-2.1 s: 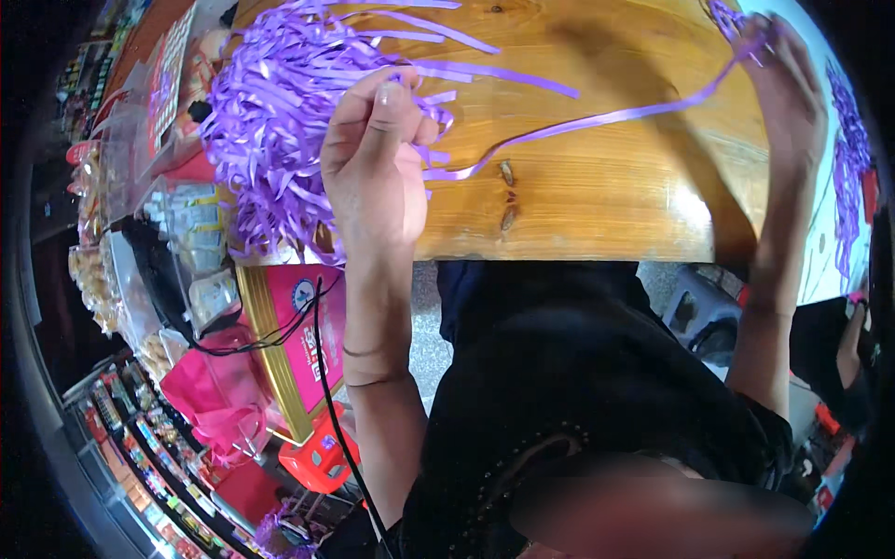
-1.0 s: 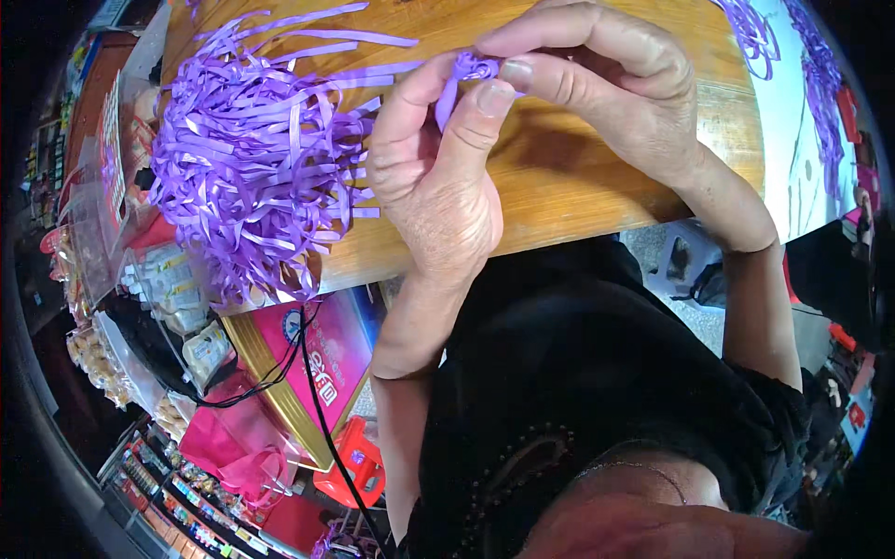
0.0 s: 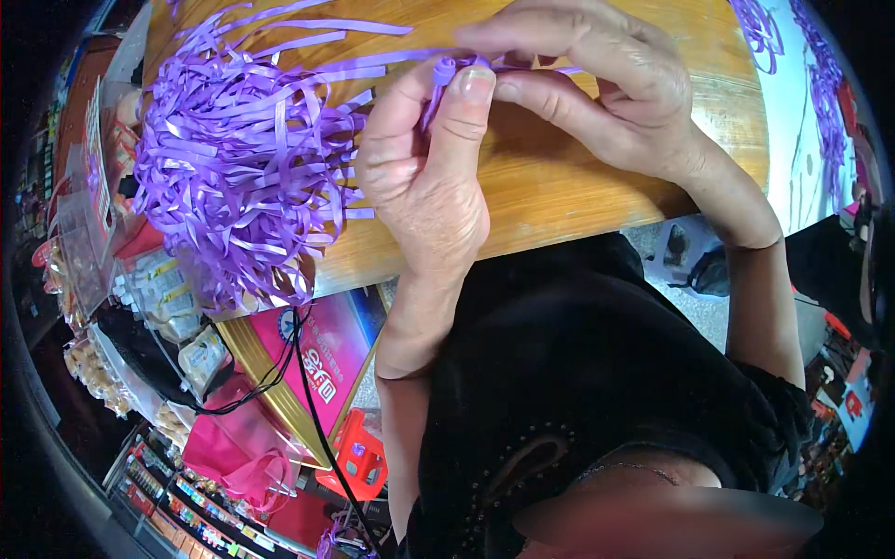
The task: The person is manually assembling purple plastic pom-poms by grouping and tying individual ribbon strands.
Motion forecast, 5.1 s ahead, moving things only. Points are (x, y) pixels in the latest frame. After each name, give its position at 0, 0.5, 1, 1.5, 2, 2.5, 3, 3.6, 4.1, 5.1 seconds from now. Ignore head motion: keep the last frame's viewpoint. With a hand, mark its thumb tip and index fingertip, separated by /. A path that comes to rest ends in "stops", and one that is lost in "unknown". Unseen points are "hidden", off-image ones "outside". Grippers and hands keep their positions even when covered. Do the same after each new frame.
knotted purple ribbon: (453, 67) (475, 65) (479, 85) (495, 89) (498, 89) (473, 77) (467, 85) (468, 80) (475, 70) (485, 81)
left hand: (470, 88)/(449, 57) (442, 96)/(457, 85) (437, 94)/(456, 92) (443, 93)/(465, 103) (457, 106)/(476, 109) (455, 98)/(455, 78) (492, 96)/(472, 61) (469, 92)/(452, 66) (448, 94)/(455, 71) (459, 98)/(468, 91)
right hand: (509, 73)/(471, 14) (515, 58)/(477, 18) (519, 108)/(481, 47) (512, 112)/(500, 75) (521, 102)/(507, 71) (513, 90)/(463, 41) (529, 92)/(470, 26) (509, 108)/(462, 48) (522, 77)/(510, 54) (520, 96)/(492, 58)

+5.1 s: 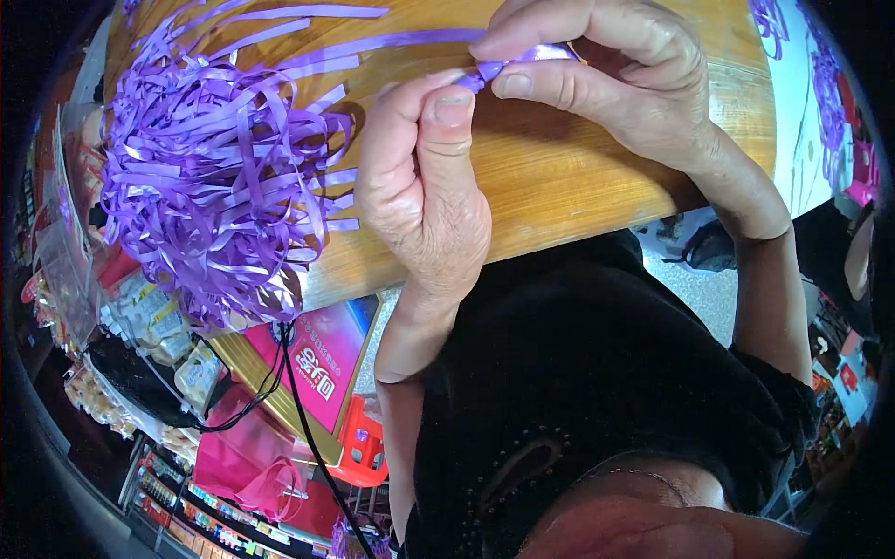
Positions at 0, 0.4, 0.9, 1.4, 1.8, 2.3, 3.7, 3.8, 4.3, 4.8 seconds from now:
knotted purple ribbon: (481, 74) (485, 81) (492, 90) (514, 107) (514, 115) (488, 95) (509, 115) (507, 110) (493, 89) (498, 87)
left hand: (449, 94)/(458, 84) (451, 95)/(457, 86) (460, 98)/(469, 93) (499, 119)/(492, 115) (499, 127)/(492, 117) (461, 114)/(484, 115) (519, 124)/(499, 116) (504, 118)/(489, 112) (445, 99)/(462, 94) (460, 106)/(465, 88)
right hand: (527, 94)/(492, 47) (525, 100)/(496, 62) (527, 117)/(503, 74) (529, 147)/(512, 105) (535, 140)/(520, 97) (532, 145)/(498, 85) (539, 126)/(527, 113) (543, 141)/(526, 122) (538, 125)/(488, 62) (565, 93)/(502, 54)

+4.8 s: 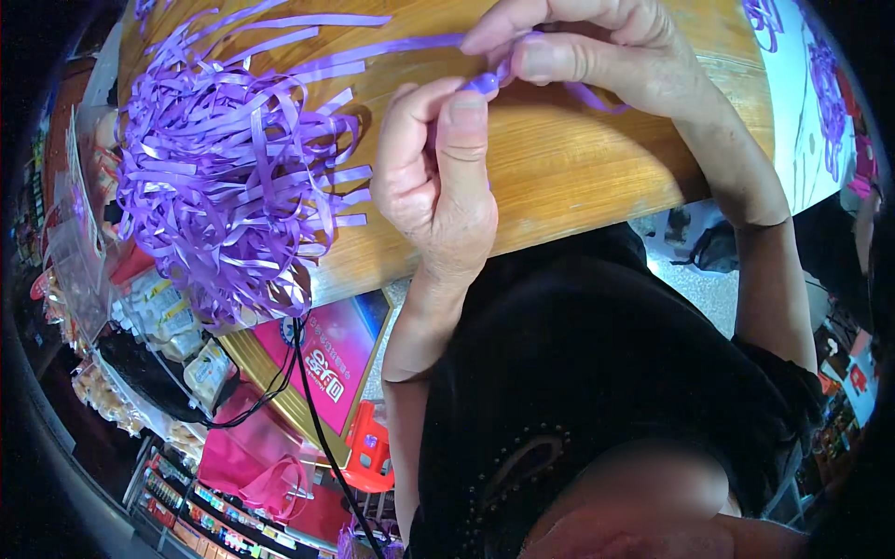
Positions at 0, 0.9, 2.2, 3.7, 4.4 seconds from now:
knotted purple ribbon: (489, 82) (479, 91) (526, 22) (515, 45) (549, 84)
left hand: (457, 102)/(462, 87) (477, 110)/(466, 88) (456, 58)/(489, 51) (504, 64)/(486, 40) (537, 103)/(533, 75)
right hand: (547, 83)/(488, 51) (514, 98)/(484, 49) (591, 33)/outside (555, 65)/(533, 15) (563, 74)/(553, 73)

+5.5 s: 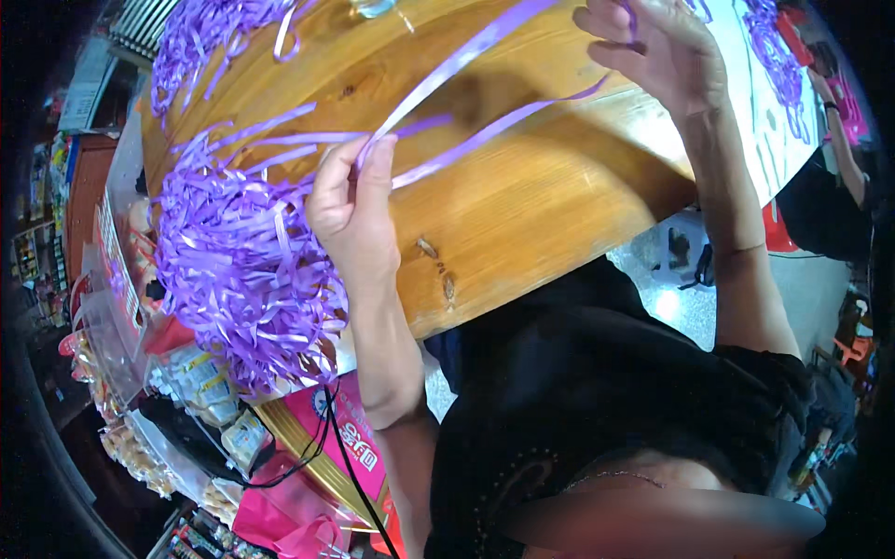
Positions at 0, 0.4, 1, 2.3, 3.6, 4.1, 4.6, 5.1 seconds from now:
knotted purple ribbon: (454, 67) (539, 52) hidden hidden hidden hidden hidden hidden
purple ribbon strand: hidden hidden hidden hidden hidden (266, 129) (382, 94) (364, 124)
left hand: (388, 141)/(384, 136) (330, 179)/(382, 182) (335, 158)/(361, 124) (466, 153)/(453, 163) (534, 176)/(528, 173) (420, 169)/(323, 169) (377, 135)/(389, 133) (267, 178)/(280, 172)
right hand: outside (693, 6)/(695, 20) unknown

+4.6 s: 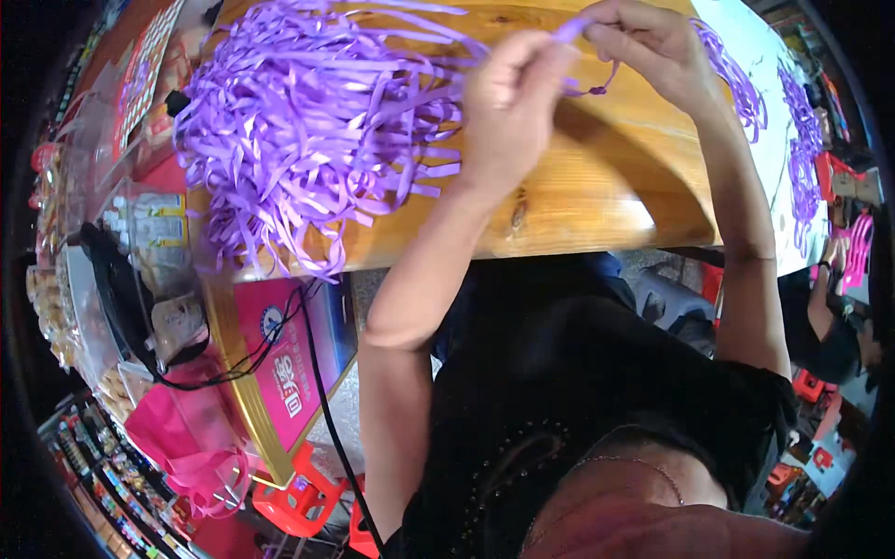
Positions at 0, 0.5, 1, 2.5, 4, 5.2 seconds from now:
purple ribbon strand: (573, 31) (551, 40) (506, 54) (571, 63) (559, 43) (551, 28)
left hand: (553, 53)/(558, 59) (454, 19)/(465, 24) (316, 59)/(288, 58) (563, 69)/(560, 65) (552, 52)/(550, 46) (546, 41)/(537, 31)
right hand: (595, 37)/(579, 25) (627, 70)/(598, 68) (619, 63)/(605, 67) (625, 22)/(621, 12) (585, 57)/(565, 34) (572, 42)/(552, 24)

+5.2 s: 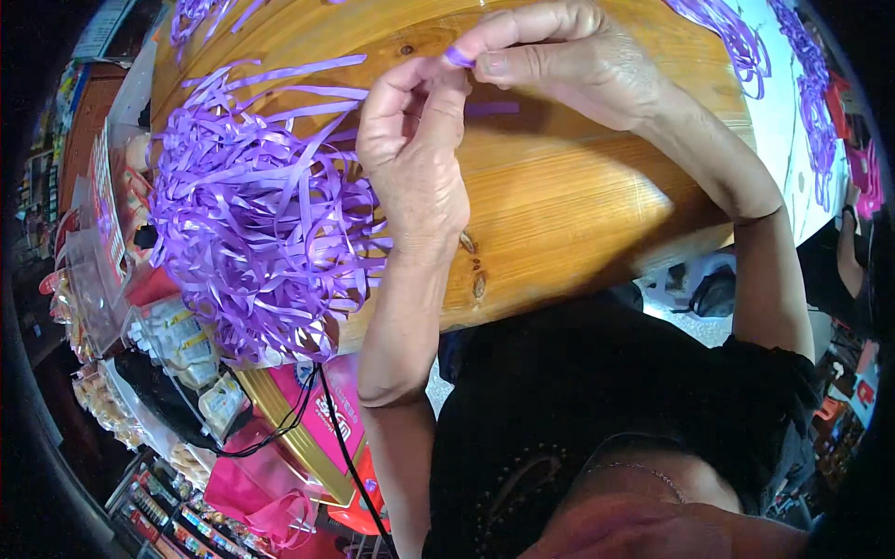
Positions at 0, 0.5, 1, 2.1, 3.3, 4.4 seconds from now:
purple ribbon strand: (459, 59) (468, 64) (475, 71) (461, 82) stops
left hand: (458, 78)/(445, 66) (475, 84)/(462, 71) (478, 83)/(465, 75) (459, 89)/(458, 83) (437, 91)/(438, 74) (443, 94)/(440, 77)
right hand: (490, 70)/(457, 55) (496, 65)/(486, 56) (500, 78)/(481, 47) (493, 75)/(470, 60) (471, 64)/(461, 72) (485, 80)/(482, 68)

